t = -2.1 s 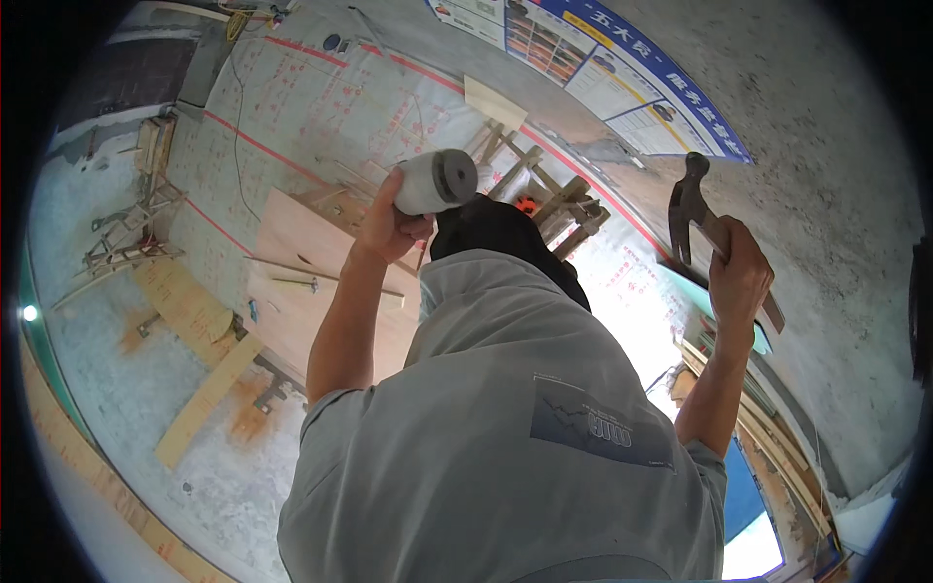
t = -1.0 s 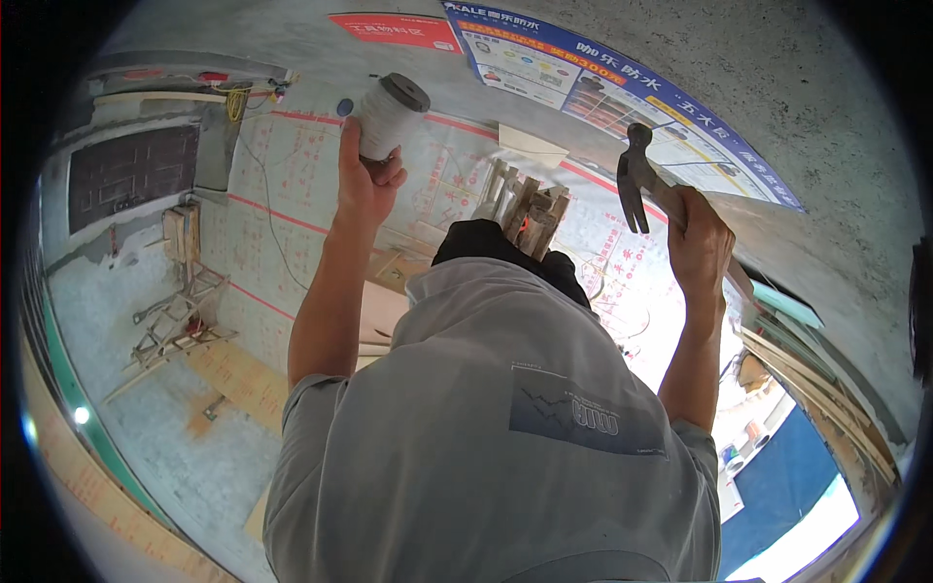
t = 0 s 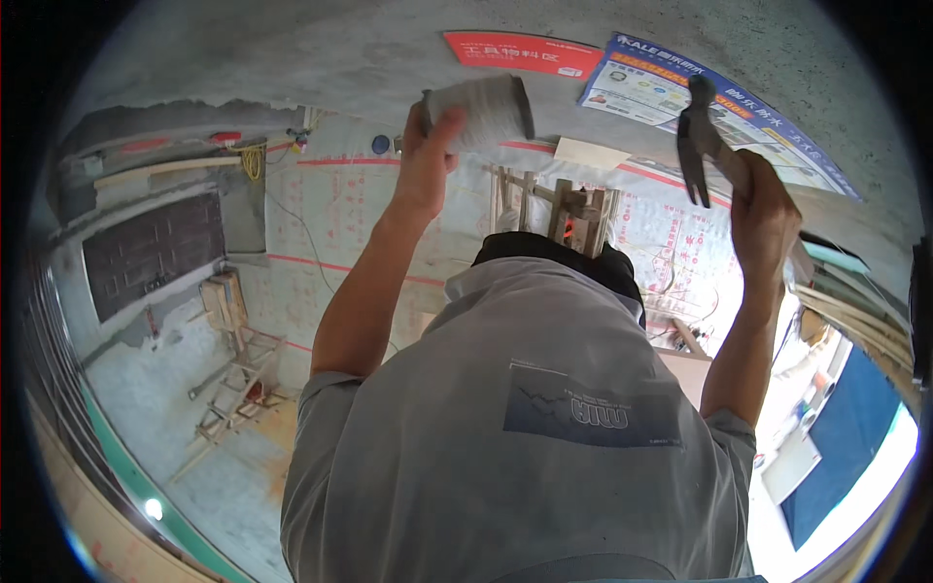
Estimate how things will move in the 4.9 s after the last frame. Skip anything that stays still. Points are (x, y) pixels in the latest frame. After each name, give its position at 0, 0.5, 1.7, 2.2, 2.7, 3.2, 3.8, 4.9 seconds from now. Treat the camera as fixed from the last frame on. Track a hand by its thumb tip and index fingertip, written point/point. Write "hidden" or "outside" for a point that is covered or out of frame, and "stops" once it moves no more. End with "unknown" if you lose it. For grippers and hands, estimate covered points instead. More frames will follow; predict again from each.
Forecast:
claw hammer with wooden handle: (725, 160) (671, 143) (407, 152) (374, 123) (307, 129) (239, 163) (185, 160) (175, 163)
spool of white string: (478, 112) (347, 150) (263, 182) (254, 183) (236, 197) (236, 208) (200, 185) (157, 190)
left hand: (447, 114)/(449, 110) (317, 155)/(364, 154) (231, 172)/(261, 163) (224, 191)/(259, 185) (212, 205)/(235, 193) (219, 194)/(237, 182) (189, 196)/(207, 190) (153, 202)/(167, 208)
right hand: (742, 179)/(739, 160) (695, 155)/(691, 139) (426, 152)/(428, 143) (396, 119)/(392, 109) (321, 125)/(314, 117) (244, 166)/(243, 160) (187, 155)/(187, 153) (175, 171)/(183, 161)

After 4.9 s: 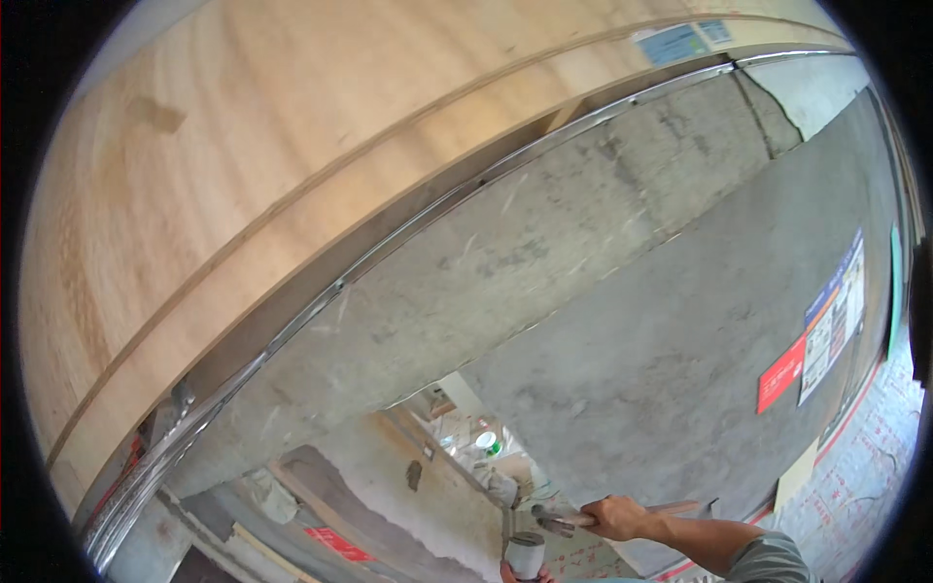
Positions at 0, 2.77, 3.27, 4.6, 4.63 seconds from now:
claw hammer with wooden handle: (580, 519) (705, 340) (741, 232) (742, 187) (753, 197)
left hand: (513, 568)/(534, 580) (646, 394)/(647, 381) (548, 391)/(555, 409) (682, 105)/(671, 113) (675, 103)/(662, 109)
right hand: (586, 524)/(590, 519) (734, 323)/(722, 312) (752, 214)/(757, 207) (733, 142)/(727, 119) (740, 141)/(734, 116)

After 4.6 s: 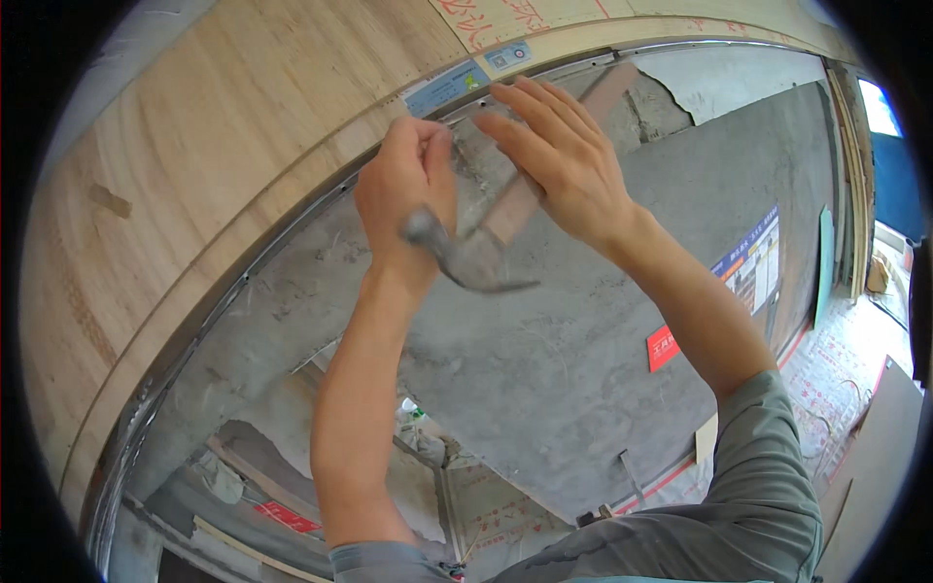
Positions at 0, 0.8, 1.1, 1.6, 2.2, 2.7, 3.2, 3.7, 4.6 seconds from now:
claw hammer with wooden handle: (518, 201) (570, 275) (576, 280) (550, 279) (484, 197) (418, 220) (447, 167) (482, 163) (537, 161)
thin white string: hidden (476, 238) (434, 257) (421, 262) (417, 175) (534, 138) (415, 221) (456, 202) (487, 198)
left hand: (444, 134)/(437, 139) (403, 142)/(394, 147) (370, 157)/(362, 164) (358, 167)/(352, 177) (357, 168)/(352, 182) (397, 221)/(400, 218) (410, 231)/(412, 228) (445, 200)/(445, 202) (483, 203)/(484, 205)
right hand: (514, 153)/(499, 135) (571, 247)/(555, 221) (579, 251)/(565, 230) (550, 255)/(538, 233) (481, 221)/(460, 191) (434, 226)/(415, 204) (427, 211)/(432, 201) (472, 202)/(492, 197) (504, 199)/(504, 194)

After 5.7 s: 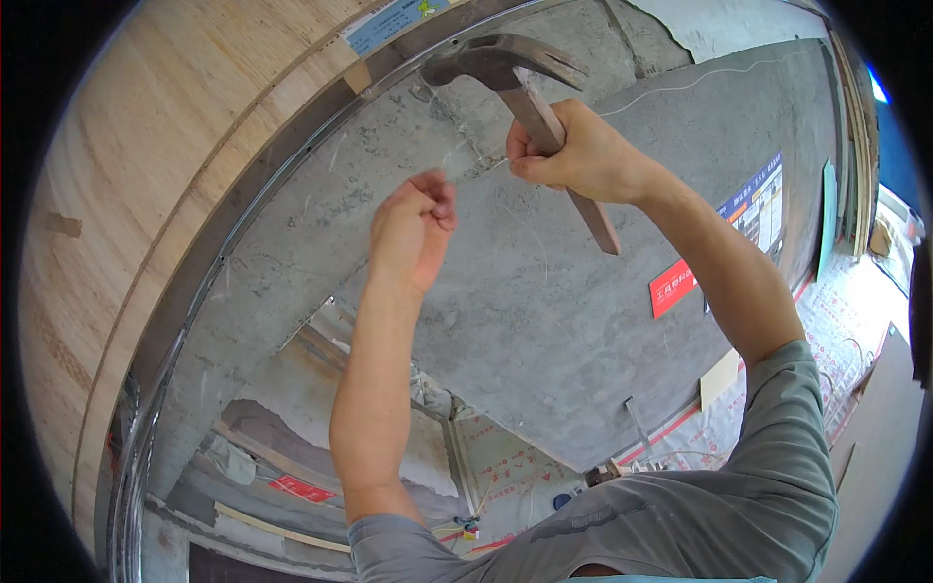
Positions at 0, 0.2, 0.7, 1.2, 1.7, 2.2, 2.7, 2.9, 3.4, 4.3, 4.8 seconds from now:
claw hammer with wooden handle: (539, 121) (542, 128) (524, 124) (502, 138) (491, 181) (555, 197) (551, 192) (529, 197) (540, 225) (566, 209) (558, 144)
thin white string: (503, 163) (497, 163) (489, 171) (486, 182) (594, 107) (492, 201) (486, 189) (489, 195) (473, 168) (439, 143) (418, 229)
small metal nail: hidden hidden (469, 180) (464, 174) (459, 168) (454, 162) (449, 172) (457, 180) (417, 155) (319, 113) hidden
left hand: (436, 193)/(438, 172) (454, 179)/(458, 166) (465, 178)/(475, 164) (485, 189)/(495, 170) (475, 183)/(482, 173) (461, 172)/(461, 168) (453, 179)/(453, 175) (453, 188)/(454, 180) (411, 164)/(418, 154) (318, 118)/(324, 118) (314, 118)/(325, 119)
right hand: (521, 172)/(527, 168) (522, 174)/(528, 170) (511, 171)/(517, 165) (498, 177)/(507, 167) (511, 188)/(493, 169) (519, 183)/(505, 172) (508, 205)/(510, 208) (512, 196)/(518, 198) (533, 203)/(524, 184) (550, 173)/(517, 147) (516, 152)/(509, 117)

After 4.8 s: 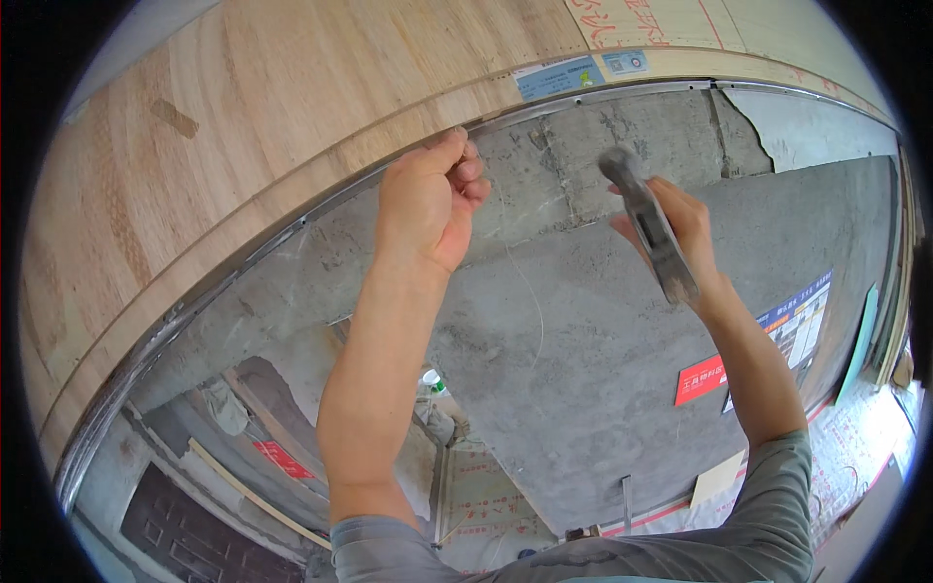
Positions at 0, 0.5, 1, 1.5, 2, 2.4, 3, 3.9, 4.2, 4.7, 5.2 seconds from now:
claw hammer with wooden handle: (652, 229) (474, 137) (534, 133) (525, 132) (526, 129) (555, 216) (556, 230) (552, 206) (552, 217) (542, 211) (543, 212)
thin white string: (518, 265) (499, 213) (479, 163) (475, 159) (469, 157) (516, 290) (518, 299) (514, 292) (519, 299) (518, 294) (504, 296)
left hand: (456, 134)/(466, 139) (464, 144)/(467, 145) (464, 131)/(470, 139) (463, 132)/(468, 139) (461, 136)/(468, 143) (458, 139)/(459, 155) (454, 138)/(455, 155) (455, 140)/(449, 149) (448, 130)/(449, 140) (446, 133)/(443, 142) (450, 135)/(440, 147)
right hand: (615, 225)/(619, 194) (490, 172)/(486, 148) (482, 151)/(485, 156) (475, 157)/(482, 167) (478, 159)/(480, 157) (560, 217)/(562, 186) (547, 257)/(565, 200) (553, 228)/(571, 181) (552, 235)/(573, 186) stops

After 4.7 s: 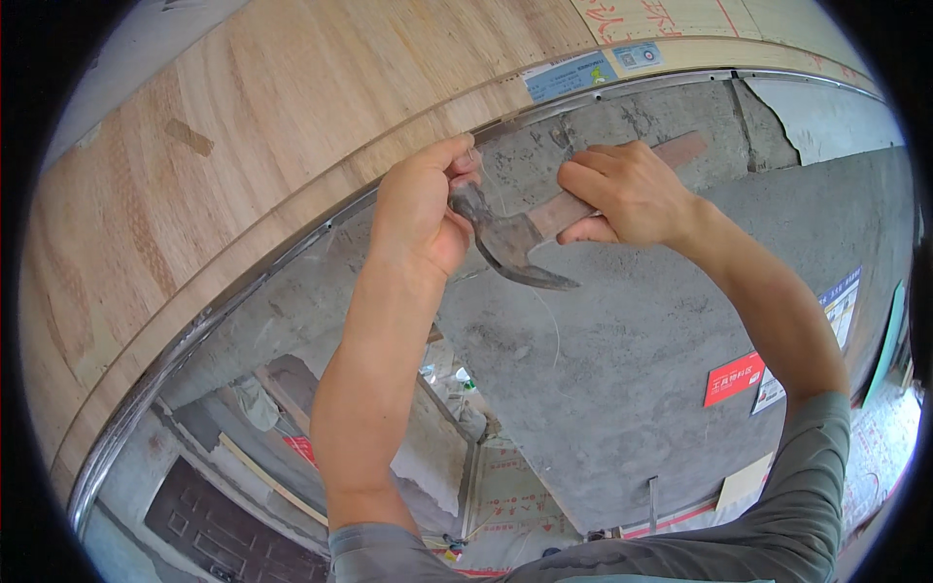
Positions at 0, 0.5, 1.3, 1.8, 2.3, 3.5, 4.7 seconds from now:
claw hammer with wooden handle: (561, 213) (563, 213) (563, 186) (557, 227) (562, 211) (656, 404) (581, 464)
thin white string: (539, 297) (525, 299) (513, 286) (515, 305) (519, 302) (502, 286) (491, 277)
left hand: (461, 136)/(459, 146) (465, 139)/(456, 152) (466, 141)/(453, 155) (461, 141)/(449, 158) (459, 139)/(449, 155) (414, 139)/(412, 129) (500, 94)/(485, 87)
right hand: (563, 245)/(581, 187) (566, 238)/(586, 186) (563, 216)/(585, 170) (559, 246)/(579, 195) (562, 235)/(581, 185) (659, 411)/(661, 408) (592, 468)/(587, 459)

